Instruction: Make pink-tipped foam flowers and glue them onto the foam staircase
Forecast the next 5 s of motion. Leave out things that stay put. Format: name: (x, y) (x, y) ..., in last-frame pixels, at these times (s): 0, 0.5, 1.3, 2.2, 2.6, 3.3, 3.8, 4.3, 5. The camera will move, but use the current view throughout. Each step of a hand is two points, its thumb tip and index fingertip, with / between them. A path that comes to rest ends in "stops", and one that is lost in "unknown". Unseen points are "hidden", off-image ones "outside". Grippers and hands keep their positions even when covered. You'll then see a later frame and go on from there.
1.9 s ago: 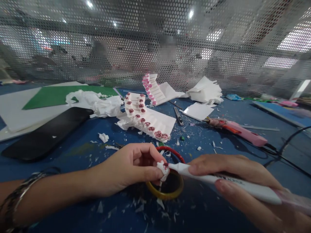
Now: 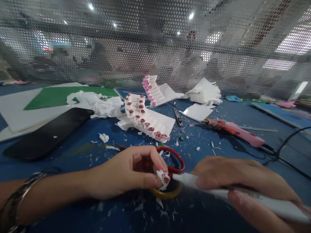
white acrylic paint marker: (241, 195) (241, 199) (240, 209) (240, 215) (242, 215) (239, 218) (241, 215) (238, 217) (245, 210)
left hand: (164, 185)/(161, 177) (165, 183)/(161, 176) (165, 181)/(161, 175) (164, 183)/(160, 178) (165, 182)/(162, 178) (166, 184)/(161, 178) (168, 182)/(163, 177) (170, 176)/(162, 173) (169, 179)/(162, 175)
right hand: (222, 195)/(197, 185) (216, 197)/(193, 191) (230, 210)/(193, 200) (238, 222)/(193, 204) (237, 227)/(191, 211) (227, 228)/(189, 205) (224, 221)/(188, 204) (220, 227)/(191, 206) (229, 215)/(192, 201)

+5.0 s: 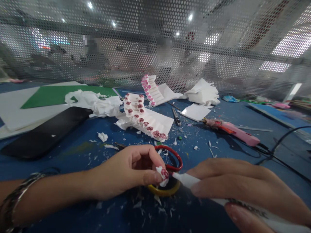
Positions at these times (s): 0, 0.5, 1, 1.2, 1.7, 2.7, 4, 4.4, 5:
small white foam flower with dark pink tips: (163, 175) (164, 179) (164, 180) (164, 176) (162, 177) (160, 152) (143, 145) (144, 148) (143, 142)
white acrylic paint marker: (238, 205) (240, 204) (249, 177) (252, 169) (195, 162) stops
pink hot glue gun: (232, 130) (232, 130) (232, 130) (232, 130) (232, 130) (232, 130) (226, 121) (224, 112) (162, 93)
left hand: (167, 177)/(160, 173) (164, 181)/(159, 176) (164, 180)/(159, 175) (165, 178)/(159, 173) (167, 180)/(160, 175) (163, 155)/(161, 159) (147, 142)/(146, 147) (146, 147)/(149, 149) (145, 144)/(142, 142)
right hand: (224, 210)/(189, 197) (236, 211)/(194, 200) unknown

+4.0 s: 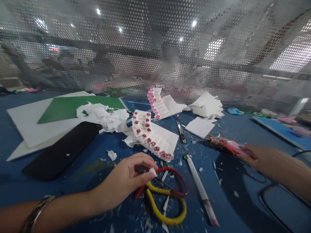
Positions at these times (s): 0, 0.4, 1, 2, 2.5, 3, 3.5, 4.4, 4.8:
small white foam flower with dark pink tips: (153, 173) (154, 177) (152, 169) (152, 171) (153, 170) (155, 174) (153, 187) hidden hidden
pink hot glue gun: (231, 147) (230, 138) (175, 124) (175, 121) (199, 122) (235, 151) stops
left hand: (157, 172)/(155, 174) (156, 177)/(158, 176) (154, 172)/(151, 168) (156, 174)/(151, 171) (154, 173)/(153, 170) (157, 175)/(157, 164) (157, 193)/(158, 163) (142, 136)/(142, 135) (139, 113)/(139, 108)
right hand: (236, 150)/(241, 159) (233, 144)/(232, 142) (179, 133)/(183, 125) (180, 129)/(181, 124) (201, 131)/(204, 127) (228, 150)/(231, 151) (157, 194)/(148, 194) (165, 147)/(161, 149) (157, 135)/(153, 135)

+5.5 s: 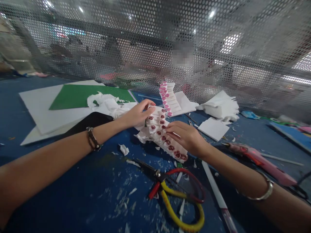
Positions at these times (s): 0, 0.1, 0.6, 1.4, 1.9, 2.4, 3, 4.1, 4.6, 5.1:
white foam staircase with dark pink flowers: (164, 136) (164, 136) (164, 136) (164, 136) (164, 136) (164, 136) (164, 136) (164, 133) (168, 128) (178, 125)
left hand: (154, 108)/(155, 107) (154, 108)/(155, 107) (154, 108)/(155, 107) (154, 109)/(155, 108) (154, 109)/(154, 107) (154, 109)/(154, 107) (153, 109)/(154, 108) (154, 109)/(154, 108) (158, 100)/(158, 91) (185, 84)/(181, 67)
right hand: (168, 135)/(165, 135) (168, 135)/(165, 136) (167, 133)/(166, 138) (166, 132)/(164, 135) (166, 130)/(167, 132) (170, 126)/(168, 128) (164, 133)/(171, 136) (164, 132)/(167, 136) (190, 128)/(189, 124) (196, 128)/(194, 115)

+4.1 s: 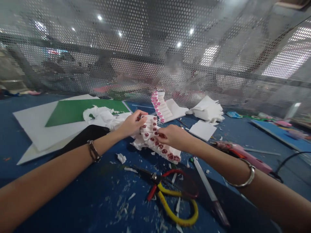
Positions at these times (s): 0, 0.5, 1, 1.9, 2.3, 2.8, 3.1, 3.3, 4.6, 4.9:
white foam staircase with dark pink flowers: (158, 138) (162, 134) (174, 132) (172, 132) (174, 115) (175, 109) (172, 104) (181, 110) (168, 102) (158, 100)
left hand: (146, 118)/(146, 117) (149, 110)/(148, 102) (165, 98)/(163, 84) (150, 99)/(149, 85) (155, 116)/(157, 98) (160, 113)/(159, 97) (164, 108)/(159, 105) (174, 114)/(166, 110) (154, 101)/(148, 101) (146, 97)/(138, 99)
right hand: (157, 138)/(160, 141) (178, 132)/(177, 128) (182, 131)/(180, 120) (189, 128)/(186, 128) (194, 123)/(195, 120) (195, 121)/(194, 120) (197, 120)/(198, 118) (183, 137)/(189, 134) (201, 125)/(200, 130) (201, 120)/(204, 130)

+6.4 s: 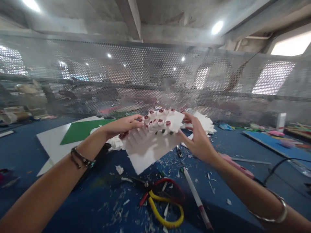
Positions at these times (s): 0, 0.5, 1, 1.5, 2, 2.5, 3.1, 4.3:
white foam staircase with dark pink flowers: (153, 138) (156, 144) (160, 136) (160, 135) (161, 134) (160, 135) (155, 136) (155, 148)
left hand: (145, 125)/(146, 122) (152, 127)/(151, 121) (156, 129)/(154, 116) (156, 125)/(152, 119) (156, 127)/(153, 116) (155, 128)/(153, 119) (136, 128)/(142, 119) (144, 150)/(143, 148)
right hand: (178, 131)/(182, 114) (172, 134)/(167, 134) (177, 129)/(172, 129) (178, 131)/(173, 129) (178, 129)/(173, 129) (175, 130)/(171, 131) (171, 127)/(169, 124) (162, 131)/(161, 129)

